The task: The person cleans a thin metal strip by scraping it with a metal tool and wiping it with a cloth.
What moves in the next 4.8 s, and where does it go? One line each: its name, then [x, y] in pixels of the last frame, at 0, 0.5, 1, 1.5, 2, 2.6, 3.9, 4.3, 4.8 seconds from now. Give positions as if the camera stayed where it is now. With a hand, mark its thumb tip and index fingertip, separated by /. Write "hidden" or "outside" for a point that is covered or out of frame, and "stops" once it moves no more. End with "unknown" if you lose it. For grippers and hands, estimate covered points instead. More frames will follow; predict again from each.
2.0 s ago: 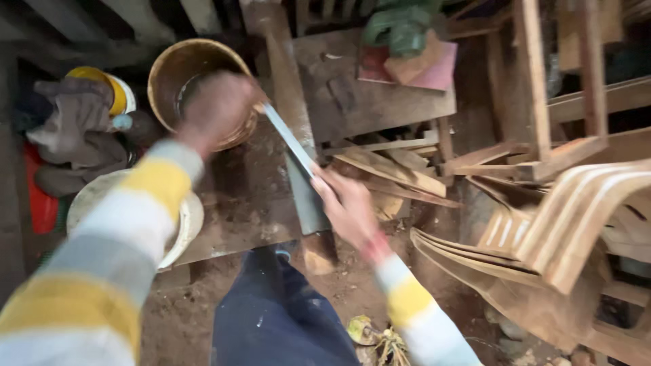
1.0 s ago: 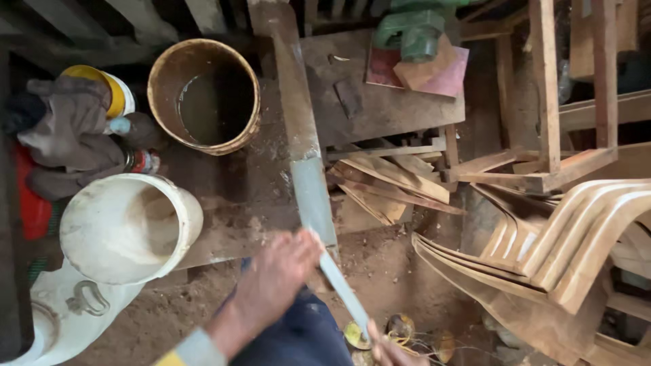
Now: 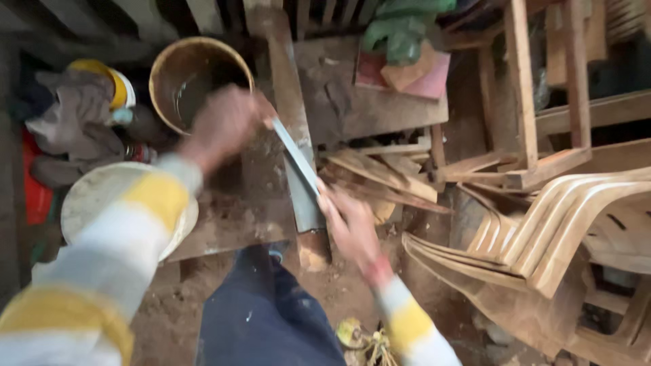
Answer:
long thin steel blade: [302, 166] [293, 155] [257, 136] [126, 161] [131, 163] [249, 149] [324, 232] [335, 236] [328, 202]
left hand: [259, 116]/[273, 119] [258, 110]/[262, 117] [212, 132]/[210, 116] [95, 151]/[107, 141] [105, 152]/[114, 150] [187, 125]/[194, 135] [318, 235]/[311, 191] [341, 240]/[317, 164] [333, 201]/[306, 128]
right hand: [325, 203]/[321, 187] [320, 185]/[315, 172] [317, 185]/[292, 186] [185, 201]/[175, 192] [169, 206]/[191, 203] [280, 192]/[286, 199] [345, 279]/[344, 267] [350, 279]/[349, 254] [349, 247]/[341, 227]

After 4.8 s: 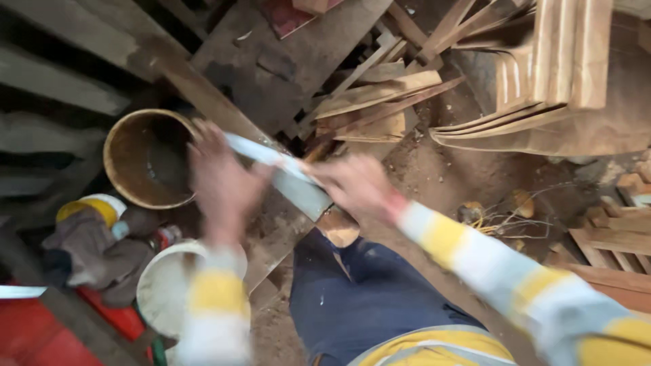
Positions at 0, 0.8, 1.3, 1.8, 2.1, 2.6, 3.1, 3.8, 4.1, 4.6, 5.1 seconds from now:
long thin steel blade: [280, 162] [279, 178] [258, 157] [235, 140] [330, 213] [309, 206] [269, 183] [290, 214] [188, 129] [254, 137] [284, 188]
left hand: [280, 159]/[206, 122] [280, 177]/[202, 139] [256, 155]/[179, 110] [239, 138]/[156, 99] [332, 211]/[250, 168] [317, 209]/[241, 173] [267, 187]/[193, 153] [305, 218]/[222, 181] [174, 125]/[93, 108] [239, 119]/[239, 114] [310, 193]/[315, 186]
right hand: [329, 180]/[310, 170] [329, 204]/[314, 195] [305, 179]/[284, 169] [278, 155]/[261, 148] [378, 232]/[356, 219] [365, 231]/[340, 214] [326, 205]/[306, 193] [334, 234]/[318, 223] [240, 150]/[225, 135] [279, 167]/[271, 114] [335, 214]/[314, 174]

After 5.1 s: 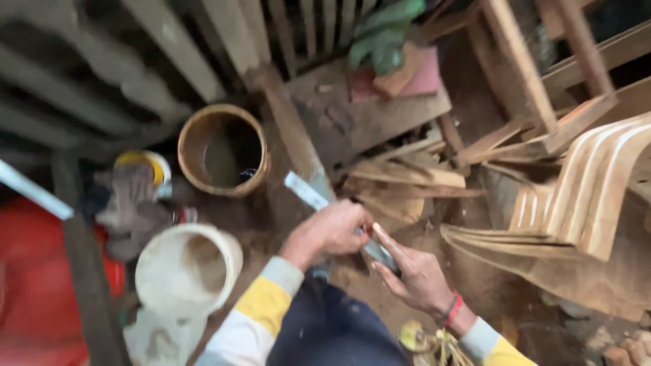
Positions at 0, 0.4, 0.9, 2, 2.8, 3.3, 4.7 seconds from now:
long thin steel blade: [344, 224] [345, 224] [343, 224] [326, 205] [326, 213] [356, 256] [297, 159]
left hand: [363, 239]/[367, 235] [326, 205]/[300, 169] [343, 216]/[298, 167] [323, 199]/[269, 151] [327, 208]/[278, 161] [356, 246]/[306, 198] [285, 154]/[267, 135]
right hand: [376, 267]/[377, 225] [368, 262]/[361, 241] [374, 260]/[365, 244] [370, 242]/[357, 224] [369, 251]/[353, 234] [394, 282]/[379, 266] [331, 179]/[315, 167]

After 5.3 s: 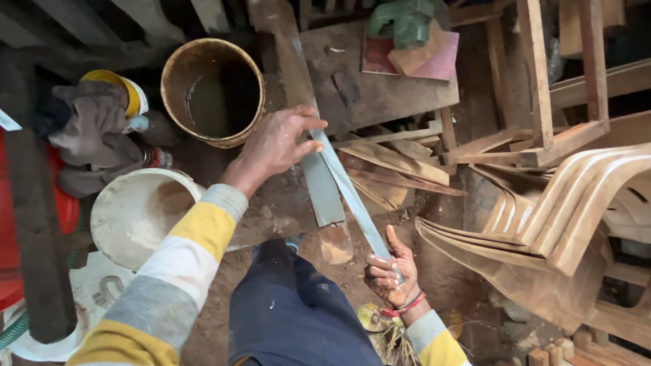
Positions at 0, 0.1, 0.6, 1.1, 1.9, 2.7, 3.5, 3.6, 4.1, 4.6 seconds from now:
long thin steel blade: [353, 200] [353, 201] [353, 212] [345, 206] [344, 204] [346, 225] [348, 205] [323, 140] [350, 214] [344, 226]
left hand: [317, 148]/[321, 124] [319, 152]/[325, 130] [314, 158]/[318, 140] [313, 155]/[320, 148] [323, 157]/[326, 153] [317, 176]/[330, 176] [324, 157]/[332, 159] [296, 92]/[309, 90] [324, 168]/[332, 167] [321, 176]/[328, 178]
right hand: [391, 225]/[384, 251] [390, 228]/[373, 243] [371, 243]/[364, 233] [366, 248]/[359, 214] [365, 253]/[360, 221] [370, 265]/[359, 224] [377, 260]/[365, 219] [346, 191]/[340, 156] [377, 262]/[368, 229] [367, 271]/[360, 241]

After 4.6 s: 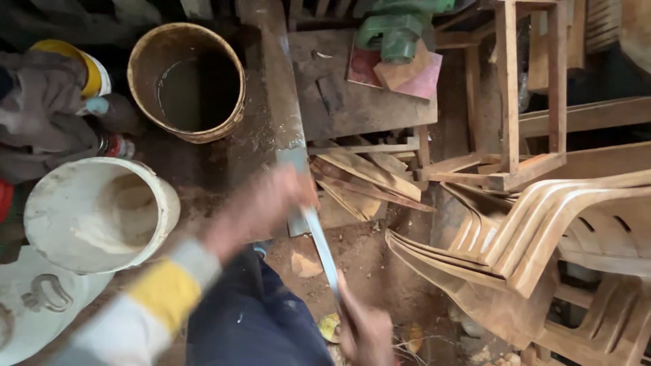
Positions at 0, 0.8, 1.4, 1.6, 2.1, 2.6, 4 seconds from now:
long thin steel blade: [324, 254] [312, 170] [310, 212] [310, 211] [311, 209] [310, 204] [328, 275]
left hand: [307, 199]/[314, 202] [315, 204]/[311, 195] [284, 192]/[284, 176] [277, 183]/[287, 168] [275, 164]/[285, 161] [275, 164]/[287, 163] [298, 245]/[310, 228]
right hand: [342, 303]/[339, 271] [361, 242]/[388, 205] [333, 268]/[331, 236] [336, 269]/[330, 233] [335, 257]/[333, 236] [337, 257]/[335, 237] [351, 289]/[346, 276]

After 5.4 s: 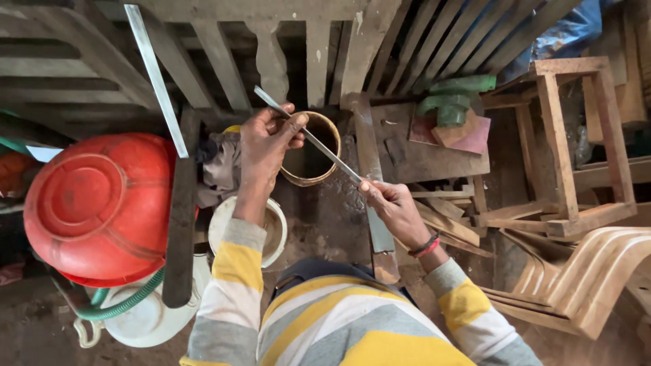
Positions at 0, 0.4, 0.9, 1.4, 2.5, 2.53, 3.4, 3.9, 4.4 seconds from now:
long thin steel blade: [320, 145] [315, 131] [320, 132] [410, 146] [462, 162] [461, 162] [461, 166] [457, 166] [344, 105]
left hand: [301, 116]/[294, 107] [295, 105]/[288, 91] [299, 103]/[291, 84] [405, 110]/[403, 90] [475, 129]/[472, 107] [475, 130]/[473, 107] [475, 138]/[465, 116] [475, 152]/[464, 129] [344, 72]/[336, 75]
right hand: [365, 188]/[356, 195] [364, 169]/[361, 186] [360, 183]/[349, 172] [431, 205]/[416, 192] [473, 217]/[451, 205] [472, 218]/[452, 205] [473, 217]/[449, 208] [454, 189]/[438, 200] [353, 126]/[347, 133]

